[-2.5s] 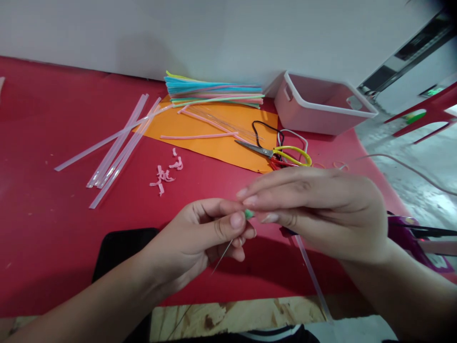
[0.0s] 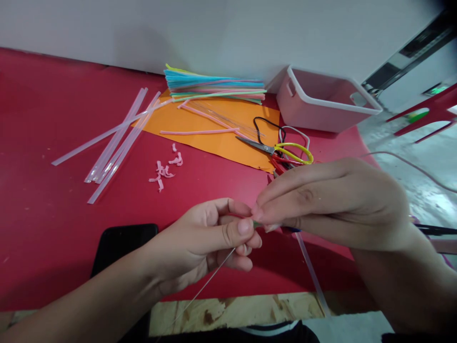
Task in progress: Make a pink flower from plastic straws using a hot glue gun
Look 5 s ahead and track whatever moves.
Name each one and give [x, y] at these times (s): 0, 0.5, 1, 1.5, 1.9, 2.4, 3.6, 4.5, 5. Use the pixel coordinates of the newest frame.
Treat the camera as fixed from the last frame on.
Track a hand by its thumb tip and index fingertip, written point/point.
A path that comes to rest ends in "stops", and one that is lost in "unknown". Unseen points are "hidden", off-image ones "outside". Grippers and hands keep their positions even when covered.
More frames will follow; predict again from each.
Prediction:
pink flower bud on a wire stem: [256, 223] [261, 218] [251, 203] [241, 189] [239, 166] [243, 177] [234, 185] stops
blue hot glue gun: [291, 228] [291, 228] [291, 228] [291, 228] [294, 209] [371, 183] [299, 209] [302, 209] [305, 208]
left hand: [261, 225]/[249, 217] [265, 227]/[246, 207] [256, 213]/[252, 197] [243, 200]/[245, 204] [233, 178]/[240, 184] [245, 193]/[239, 194] [242, 195]/[228, 204] stops
right hand: [279, 217]/[259, 222] [270, 230]/[250, 207] [300, 170]/[306, 142] [386, 177]/[366, 212] [321, 227]/[299, 201] [325, 191]/[321, 182] [290, 214]/[286, 204] [292, 212]/[291, 205] [295, 213]/[294, 205]

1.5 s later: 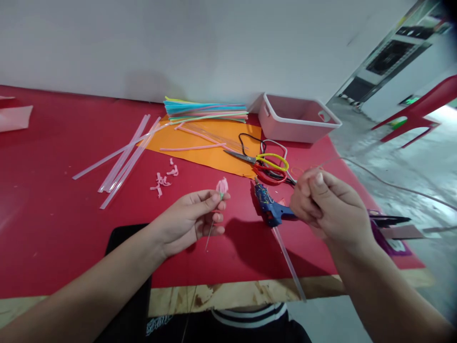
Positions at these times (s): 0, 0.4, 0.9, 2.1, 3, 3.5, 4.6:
pink flower bud on a wire stem: [221, 191] [215, 173] [222, 181] [218, 189] stops
blue hot glue gun: [268, 207] [270, 208] [302, 181] [267, 205] [269, 205] stops
left hand: [224, 200]/[224, 202] [212, 181]/[216, 185] [224, 193]/[218, 194] [224, 196]/[214, 204] stops
right hand: [311, 176]/[308, 202] [297, 223]/[277, 202] [287, 190]/[283, 184] [264, 211]/[260, 202] [266, 209]/[264, 203] [268, 209]/[266, 203] [268, 207]/[262, 194]

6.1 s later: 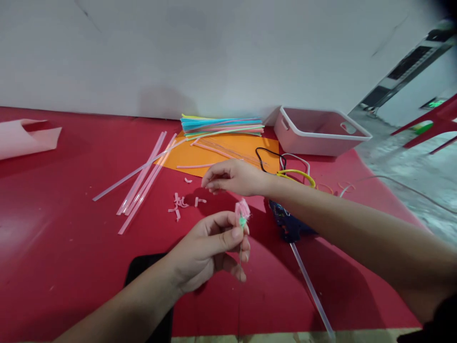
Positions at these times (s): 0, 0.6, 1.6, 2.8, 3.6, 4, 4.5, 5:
pink flower bud on a wire stem: [243, 215] [247, 215] [252, 220] [257, 228] [257, 227] [258, 228] [259, 228] [250, 216]
short pink petal piece: hidden [281, 192] [269, 242] [268, 233] [272, 230] [270, 231] [270, 233] [248, 214]
left hand: [248, 230]/[241, 233] [251, 227]/[239, 231] [262, 232]/[246, 233] [265, 239]/[250, 243] [263, 239]/[248, 242] [264, 239]/[247, 244] [266, 240]/[249, 244] [260, 229]/[245, 229]
right hand: [208, 188]/[201, 188] [272, 195]/[269, 187] [280, 252]/[278, 258] [275, 241]/[279, 246] [270, 239]/[276, 223] [268, 234]/[271, 233] [267, 242]/[271, 237] [300, 236]/[294, 242]

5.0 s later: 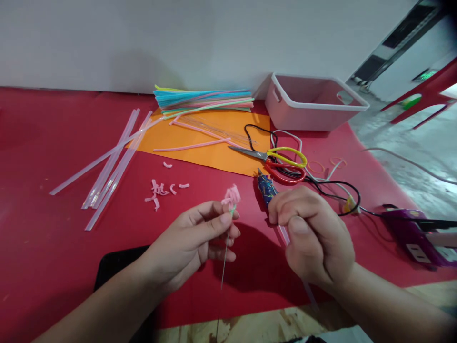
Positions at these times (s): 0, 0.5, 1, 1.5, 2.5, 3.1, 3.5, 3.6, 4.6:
pink flower bud on a wire stem: [232, 202] [243, 217] [242, 212] [232, 209] [236, 217] stops
short pink petal piece: [227, 200] [247, 239] [255, 221] [250, 227] [253, 233] [254, 234] [256, 239] [256, 241] [245, 215]
left hand: [242, 216]/[228, 216] [246, 229]/[236, 235] [238, 226]/[235, 233] [233, 221]/[229, 227] [241, 240]/[239, 241] [236, 239]/[243, 245] [240, 241]/[248, 251] [242, 243]/[250, 252] [225, 231]/[226, 241]
right hand: [288, 220]/[281, 228] [276, 231]/[273, 237] [260, 224]/[267, 218] [259, 231]/[258, 233] [264, 239]/[265, 244] [265, 240]/[267, 245] [268, 235]/[264, 237] [268, 237]/[266, 238] [297, 217]/[287, 231]

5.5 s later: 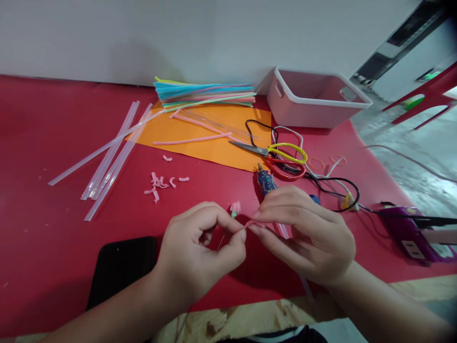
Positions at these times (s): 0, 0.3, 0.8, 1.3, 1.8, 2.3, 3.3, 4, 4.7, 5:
pink flower bud on a wire stem: [235, 210] [234, 210] [235, 210] [235, 212] [235, 205] [246, 207] [251, 217] stops
short pink petal piece: [252, 223] [251, 226] [252, 225] [276, 199] [265, 207] [264, 214] [261, 220] stops
left hand: [234, 234]/[238, 241] [238, 240]/[236, 249] [244, 243]/[236, 247] [238, 222]/[226, 225] [230, 217]/[226, 222] [248, 222]/[238, 227] [252, 236]/[243, 235] [247, 231]/[238, 238] [244, 228]/[238, 234] [240, 230]/[235, 243]
right hand: [254, 227]/[252, 221] [257, 233]/[256, 230] [260, 238]/[260, 234] [286, 202]/[285, 202] [273, 211]/[278, 210] [273, 217]/[277, 216] [263, 229]/[268, 232] [259, 226]/[263, 234] [260, 228]/[262, 227] [258, 233]/[262, 231]

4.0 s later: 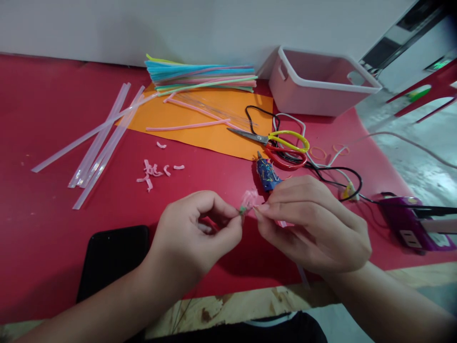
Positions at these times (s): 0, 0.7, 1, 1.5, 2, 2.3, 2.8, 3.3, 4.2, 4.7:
pink flower bud on a wire stem: [246, 203] [250, 200] [249, 202] [238, 178] [251, 189] [253, 196] [258, 198] [254, 200] [251, 207] [251, 200]
short pink petal piece: [258, 205] [258, 207] [258, 208] [229, 177] [243, 179] [259, 200] [267, 206] [257, 210] [256, 218] [252, 210]
left hand: [244, 220]/[234, 227] [241, 216]/[234, 223] [237, 219]/[231, 231] [240, 193]/[227, 204] [254, 208]/[231, 210] [256, 218]/[229, 218] [262, 220]/[236, 213] [258, 214]/[242, 207] [264, 232]/[247, 217] [262, 227]/[238, 210]
right hand: [257, 214]/[261, 222] [257, 216]/[260, 214] [255, 222]/[260, 218] [263, 211]/[258, 213] [244, 214]/[243, 211] [249, 215]/[248, 213] [246, 220]/[247, 219] [248, 216]/[250, 222] [243, 228]/[252, 232] [243, 218]/[247, 225]

